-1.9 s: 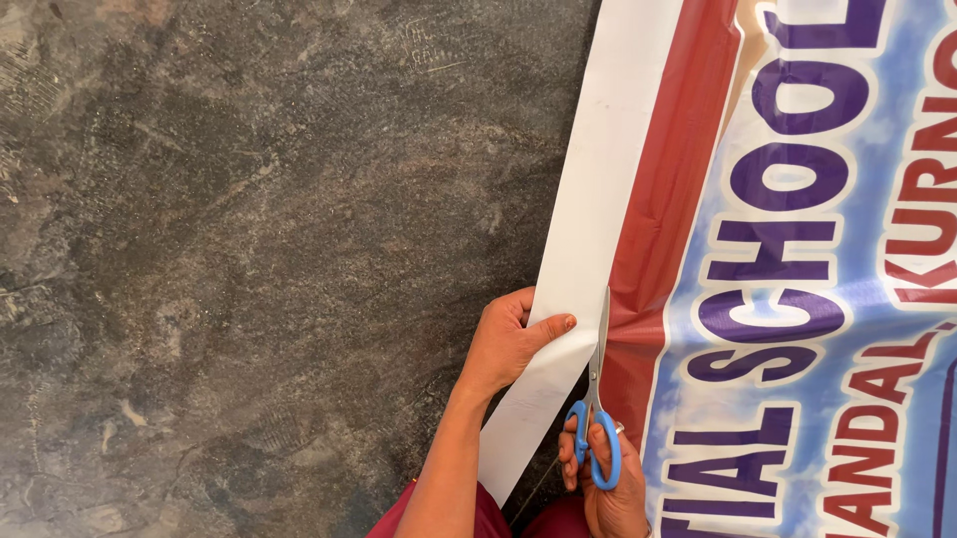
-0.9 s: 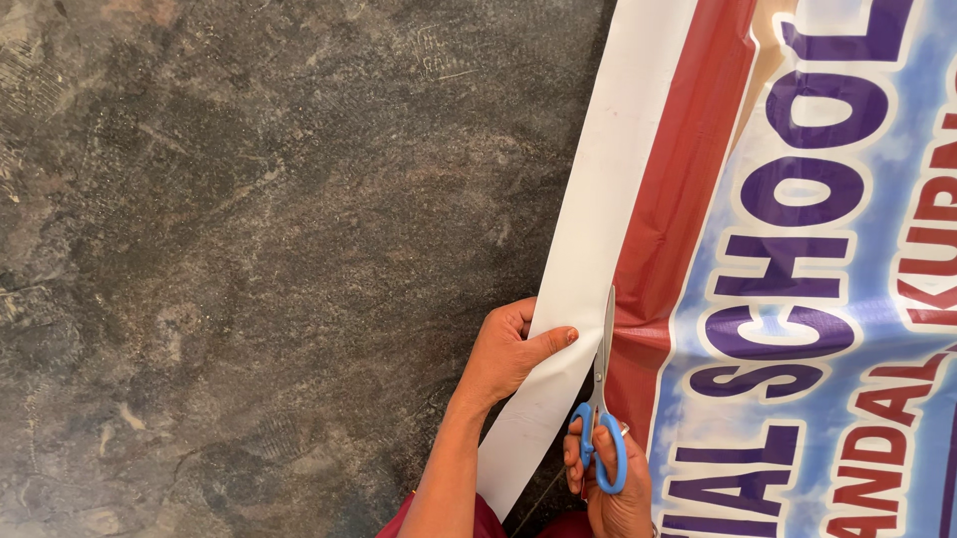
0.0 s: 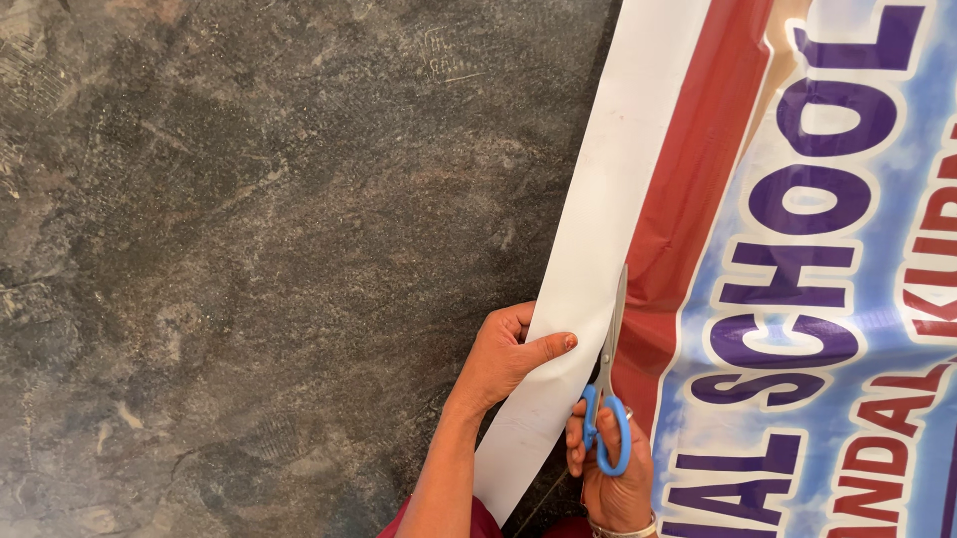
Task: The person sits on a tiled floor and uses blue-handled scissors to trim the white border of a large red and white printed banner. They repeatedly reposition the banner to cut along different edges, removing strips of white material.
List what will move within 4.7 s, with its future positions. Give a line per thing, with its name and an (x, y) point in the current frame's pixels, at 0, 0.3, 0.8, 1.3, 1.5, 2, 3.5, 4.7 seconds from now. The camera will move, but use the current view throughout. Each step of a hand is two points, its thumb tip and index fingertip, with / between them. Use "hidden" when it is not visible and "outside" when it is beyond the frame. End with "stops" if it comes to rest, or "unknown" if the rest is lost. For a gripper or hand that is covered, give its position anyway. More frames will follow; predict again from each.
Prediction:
blue-handled scissors: (606, 377) (609, 372) (616, 361) (624, 339) (631, 324) (636, 311) (657, 250) (672, 182)
large printed banner with white border: (778, 275) (783, 269) (787, 265) (793, 258) (796, 256) (800, 256) (810, 242) (810, 243)
left hand: (573, 337)/(576, 326) (577, 339)/(578, 327) (575, 346)/(573, 338) (576, 347)/(574, 340) (576, 348)/(574, 339) (574, 350)/(575, 339) (573, 358)/(569, 350) (562, 365)/(561, 355)
right hand: (611, 410)/(577, 408) (614, 406)/(580, 406) (622, 394)/(586, 393) (634, 374)/(594, 375) (642, 357)/(601, 362) (648, 344)/(606, 350) (668, 285)/(628, 292) (688, 211)/(641, 225)

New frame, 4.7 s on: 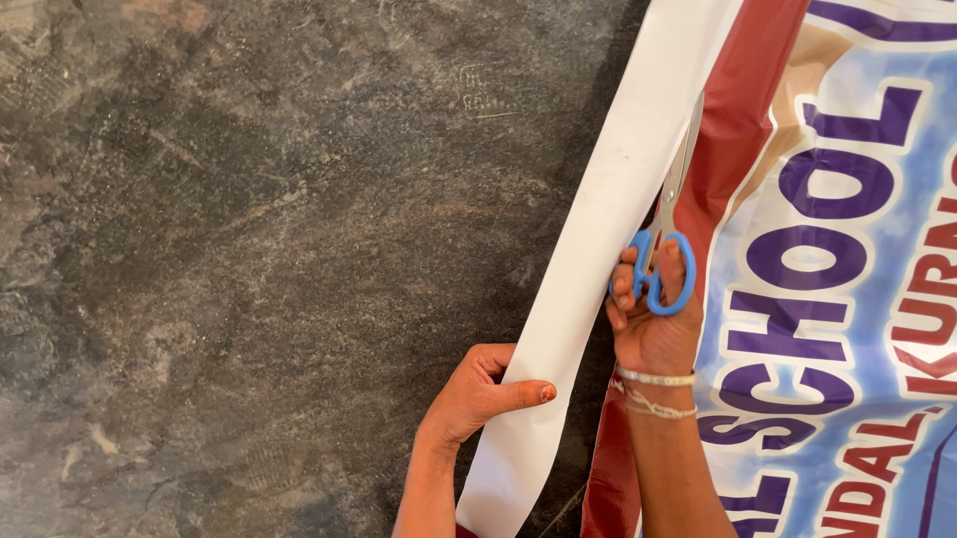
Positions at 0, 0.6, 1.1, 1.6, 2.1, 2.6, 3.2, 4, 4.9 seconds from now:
blue-handled scissors: (665, 217) (628, 193) (628, 175) (652, 143) (669, 109) (682, 80) (691, 50) (715, 6) (707, 209)
large printed banner with white border: (792, 284) (752, 263) (754, 227) (769, 217) (776, 214) (782, 216) stops
left hand: (550, 391)/(548, 380) (509, 382)/(513, 373) (509, 374)/(513, 365) (516, 376)/(520, 364) (520, 375)/(524, 363) (522, 379)/(525, 366) (522, 381)/(525, 372) (521, 386)/(525, 379) (496, 359)/(502, 339)
right hand: (680, 246)/(633, 256) (638, 218)/(595, 227) (638, 199)/(597, 210) (663, 168)/(621, 183) (681, 131)/(637, 150) (695, 99)/(652, 123) (704, 66)/(662, 95) (733, 12)/(683, 49) (701, 194)/(714, 178)

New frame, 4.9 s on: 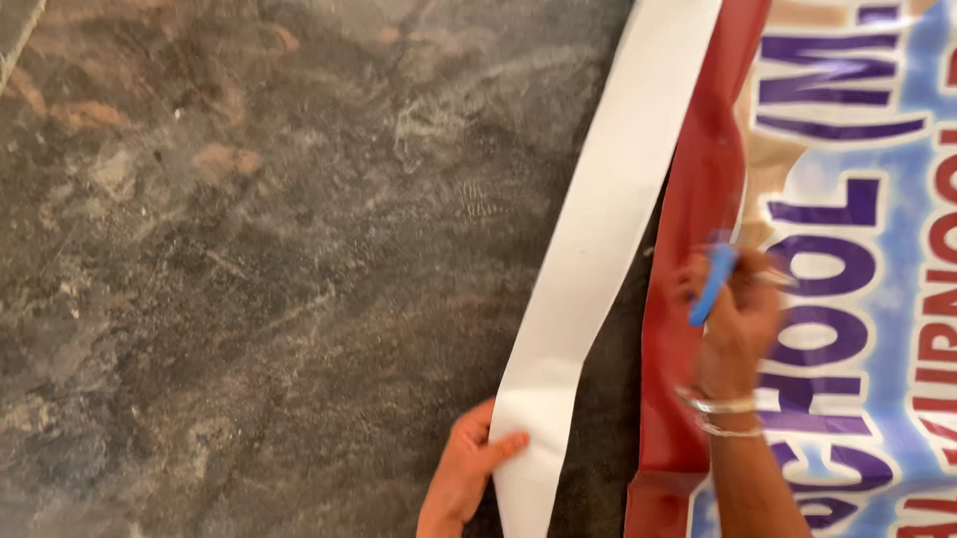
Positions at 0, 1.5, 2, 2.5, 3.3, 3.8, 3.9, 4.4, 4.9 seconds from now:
blue-handled scissors: (718, 272) (723, 316) (722, 362) (721, 413) (727, 390) (617, 456) (614, 448) (622, 434) (623, 431)
large printed banner with white border: (800, 276) (758, 180) (748, 173) (759, 182) (758, 245) (753, 261) (757, 265) (768, 270) (779, 261)
left hand: (522, 434)/(527, 412) (537, 182)/(536, 124) (502, 283)/(503, 235) (523, 311)/(519, 265) (552, 322)/(521, 306) (548, 325)/(552, 339) (550, 333)/(556, 343) (575, 367)/(580, 370) (582, 367)/(587, 367)
right hand: (710, 259)/(720, 242) (692, 325)/(758, 303) unknown

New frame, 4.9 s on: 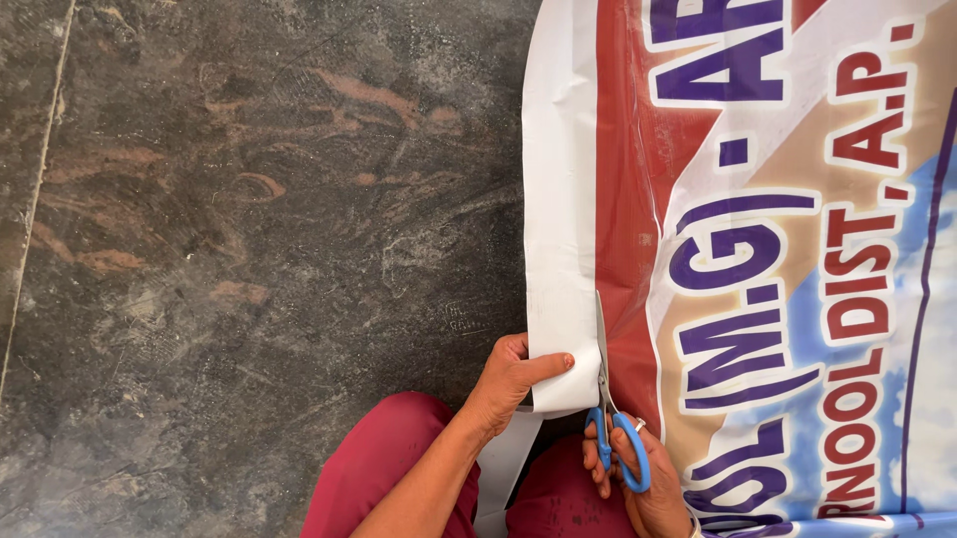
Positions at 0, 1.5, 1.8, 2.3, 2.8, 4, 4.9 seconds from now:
blue-handled scissors: (607, 400) (603, 374) (597, 356) (599, 346) (628, 339) (735, 493) (639, 407)
large printed banner with white border: (755, 262) (760, 250) (752, 245) (755, 234) (797, 228) (749, 203) (639, 187)
left hand: (569, 358)/(575, 352) (562, 356)/(566, 351) (559, 351)/(561, 350) (562, 354)/(560, 353) (568, 349)/(567, 345) (513, 250)/(480, 198) (472, 293)/(475, 293)
right hand: (621, 425)/(591, 430) (607, 396)/(589, 403) (602, 377)/(584, 383) (602, 366)/(585, 373) (634, 370)/(617, 374) (755, 427)/(781, 444) (639, 415)/(628, 414)

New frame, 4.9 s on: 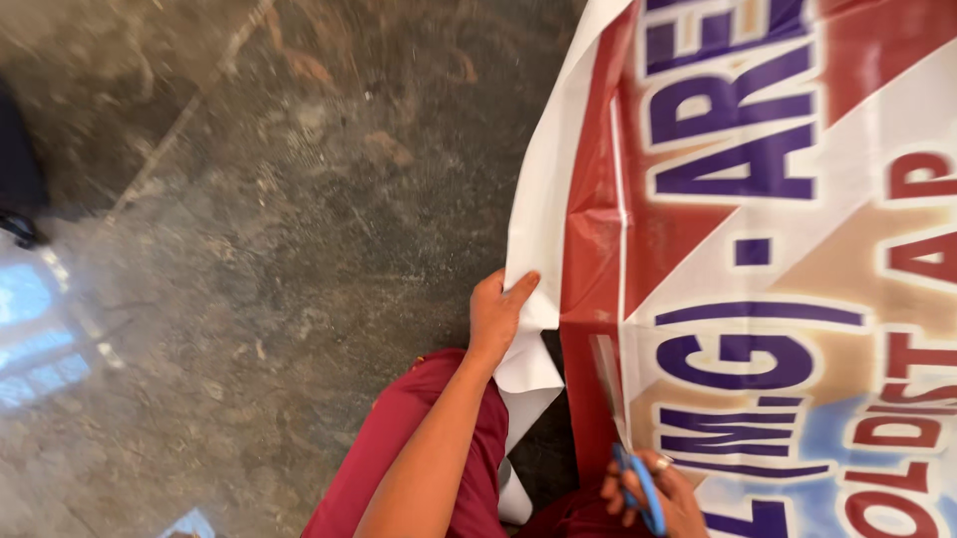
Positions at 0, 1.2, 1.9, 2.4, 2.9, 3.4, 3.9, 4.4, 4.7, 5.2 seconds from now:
blue-handled scissors: (625, 456) (637, 397) (639, 401) (638, 399) (640, 395) (643, 381) (648, 367) (651, 351) (652, 344) (655, 329)
large printed banner with white border: (755, 262) (851, 295) (855, 293) (859, 288) (863, 288) (866, 280) (872, 275) (876, 271) (878, 267) (879, 262)
left hand: (540, 269)/(541, 272) (614, 289)/(605, 298) (617, 294)/(606, 309) (616, 295)/(610, 306) (618, 296)/(609, 305) (619, 295)/(601, 310) (617, 294)/(601, 308) (617, 295)/(605, 308) (617, 296)/(608, 305) (614, 297)/(610, 300)
right hand: (621, 462)/(611, 456) (638, 425)/(615, 420) (642, 430)/(618, 427) (638, 426)/(617, 424) (640, 420)/(621, 420) (643, 405)/(624, 405) (648, 391)/(628, 392) (653, 374)/(637, 377) (653, 367)/(636, 369) (658, 353)/(638, 360)

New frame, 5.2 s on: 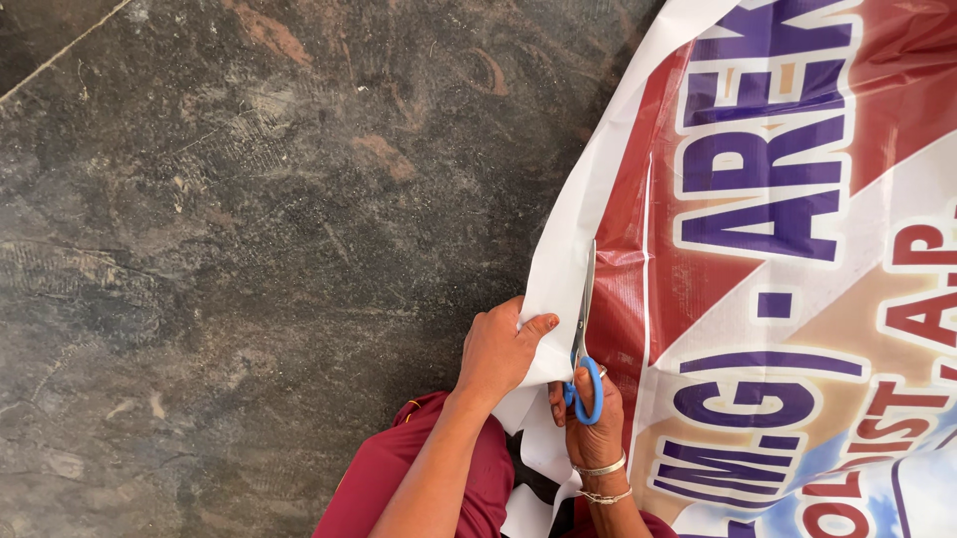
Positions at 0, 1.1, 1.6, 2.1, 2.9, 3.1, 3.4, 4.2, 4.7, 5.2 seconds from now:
blue-handled scissors: (582, 342) (589, 307) (594, 293) (602, 278) (609, 261) (616, 248) (615, 244) (597, 231) (560, 238) (797, 292)
large printed banner with white border: (772, 287) (787, 278) (789, 276) (795, 272) (800, 269) (805, 268) (804, 267) (794, 280) (762, 288) (747, 274)
left hand: (555, 315)/(547, 316) (554, 317)/(545, 319) (552, 321)/(542, 322) (555, 323)/(546, 321) (557, 326)/(549, 323) (560, 327)/(552, 325) (558, 328)/(548, 329) (533, 330)/(528, 332) (493, 318)/(488, 312) (416, 269)/(399, 254)
right hand: (586, 365)/(566, 372) (596, 335)/(573, 338) (601, 323)/(585, 326) (610, 307)/(587, 308) (617, 287)/(593, 292) (622, 275)/(599, 287) (623, 269)/(599, 280) (601, 245)/(580, 257) (562, 244)/(542, 265) (732, 304)/(787, 309)

